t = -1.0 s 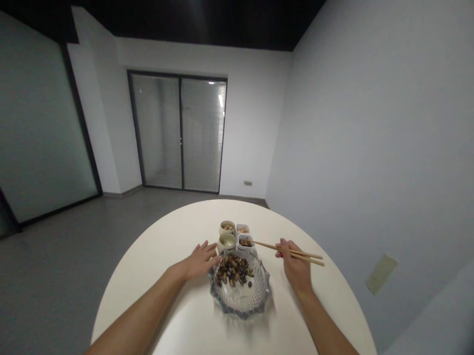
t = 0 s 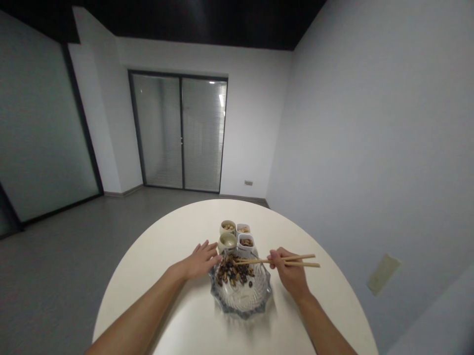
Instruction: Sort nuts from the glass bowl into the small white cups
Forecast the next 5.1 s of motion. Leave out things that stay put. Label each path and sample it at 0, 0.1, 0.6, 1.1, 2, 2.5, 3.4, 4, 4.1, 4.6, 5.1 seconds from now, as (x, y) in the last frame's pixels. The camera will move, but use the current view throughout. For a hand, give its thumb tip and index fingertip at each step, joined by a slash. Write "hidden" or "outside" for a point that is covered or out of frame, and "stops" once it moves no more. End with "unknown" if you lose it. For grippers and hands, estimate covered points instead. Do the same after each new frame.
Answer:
pair of wooden chopsticks: (278, 261) (277, 261) (278, 261) (280, 257) (280, 253) (279, 253) (288, 249) (288, 251) (290, 252) (278, 263) (270, 266)
right hand: (270, 250)/(269, 265) (268, 250)/(268, 267) (271, 249)/(268, 264) (275, 244)/(272, 260) (283, 238)/(276, 251) (282, 239)/(276, 251) (288, 237)/(279, 247) (282, 239)/(274, 246) (284, 240)/(275, 247) (276, 249)/(268, 266) (264, 254)/(259, 267)

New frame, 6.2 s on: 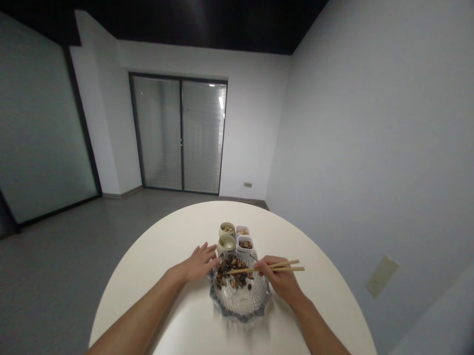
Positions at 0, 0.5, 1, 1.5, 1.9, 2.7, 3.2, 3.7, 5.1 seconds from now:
pair of wooden chopsticks: (265, 268) (274, 263) (273, 267) (268, 266) (272, 267) (268, 266) (266, 268) (268, 266) (270, 261)
right hand: (257, 260)/(255, 272) (269, 253)/(263, 264) (271, 253)/(265, 268) (261, 258)/(258, 269) (265, 256)/(261, 269) (263, 257)/(259, 269) (258, 260)/(255, 272) (263, 256)/(257, 266) (265, 253)/(260, 263)

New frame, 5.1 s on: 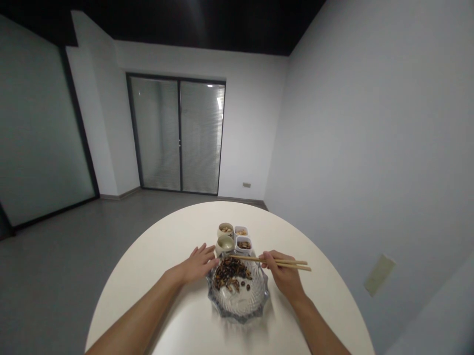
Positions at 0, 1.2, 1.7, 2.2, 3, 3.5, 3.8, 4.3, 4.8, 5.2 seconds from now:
pair of wooden chopsticks: (270, 260) (272, 258) (270, 259) (272, 259) (264, 257) (280, 260) (282, 266) (277, 262) (272, 263) (275, 260)
right hand: (264, 252)/(259, 262) (269, 247)/(263, 257) (265, 249)/(261, 260) (268, 249)/(262, 259) (258, 254)/(254, 258) (276, 248)/(271, 261) (276, 252)/(275, 269) (268, 253)/(268, 267) stops

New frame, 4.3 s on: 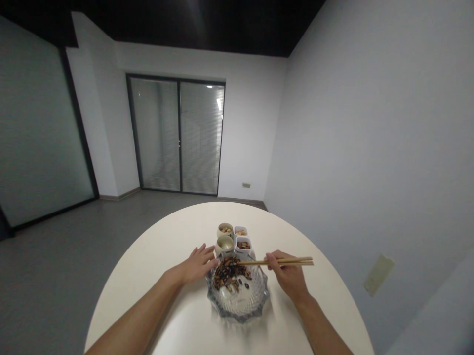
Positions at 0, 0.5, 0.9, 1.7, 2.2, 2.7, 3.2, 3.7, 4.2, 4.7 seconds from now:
pair of wooden chopsticks: (276, 262) (271, 263) (274, 260) (272, 265) (274, 263) (278, 261) (268, 258) (261, 255) (262, 256) (264, 266)
right hand: (267, 253)/(267, 267) (262, 255)/(264, 268) (266, 253)/(266, 265) (264, 256)/(267, 271) (266, 254)/(267, 271) (269, 252)/(267, 267) (260, 252)/(256, 260) (253, 251)/(250, 255) (253, 252)/(250, 255) (257, 258)/(259, 271)

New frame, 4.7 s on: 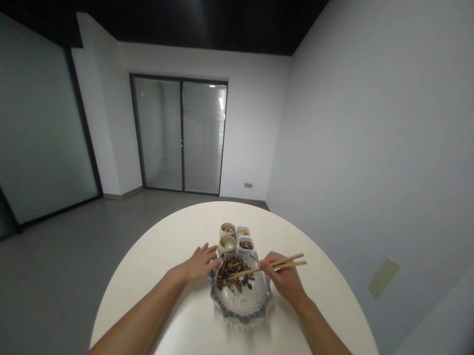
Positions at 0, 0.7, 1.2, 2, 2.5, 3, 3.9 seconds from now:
pair of wooden chopsticks: (267, 267) (264, 267) (262, 268) (270, 261) (273, 259) (282, 256) (275, 262)
right hand: (260, 260)/(262, 272) (255, 265)/(257, 267) (252, 266)/(253, 268) (262, 257)/(261, 257) (264, 255)/(264, 255) (271, 249)/(269, 249) (267, 256)/(267, 259)

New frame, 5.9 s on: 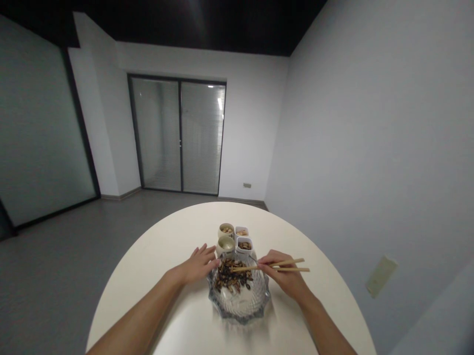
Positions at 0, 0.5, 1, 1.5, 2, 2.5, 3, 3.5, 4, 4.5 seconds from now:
pair of wooden chopsticks: (269, 266) (273, 264) (283, 257) (281, 256) (275, 263) (270, 267) (274, 262) (283, 255) stops
right hand: (259, 264)/(258, 265) (263, 260)/(261, 260) (270, 250)/(269, 250) (270, 249)/(269, 250) (265, 256)/(265, 259) (260, 261)/(260, 265) (265, 255)/(265, 257) (272, 246)/(271, 247) stops

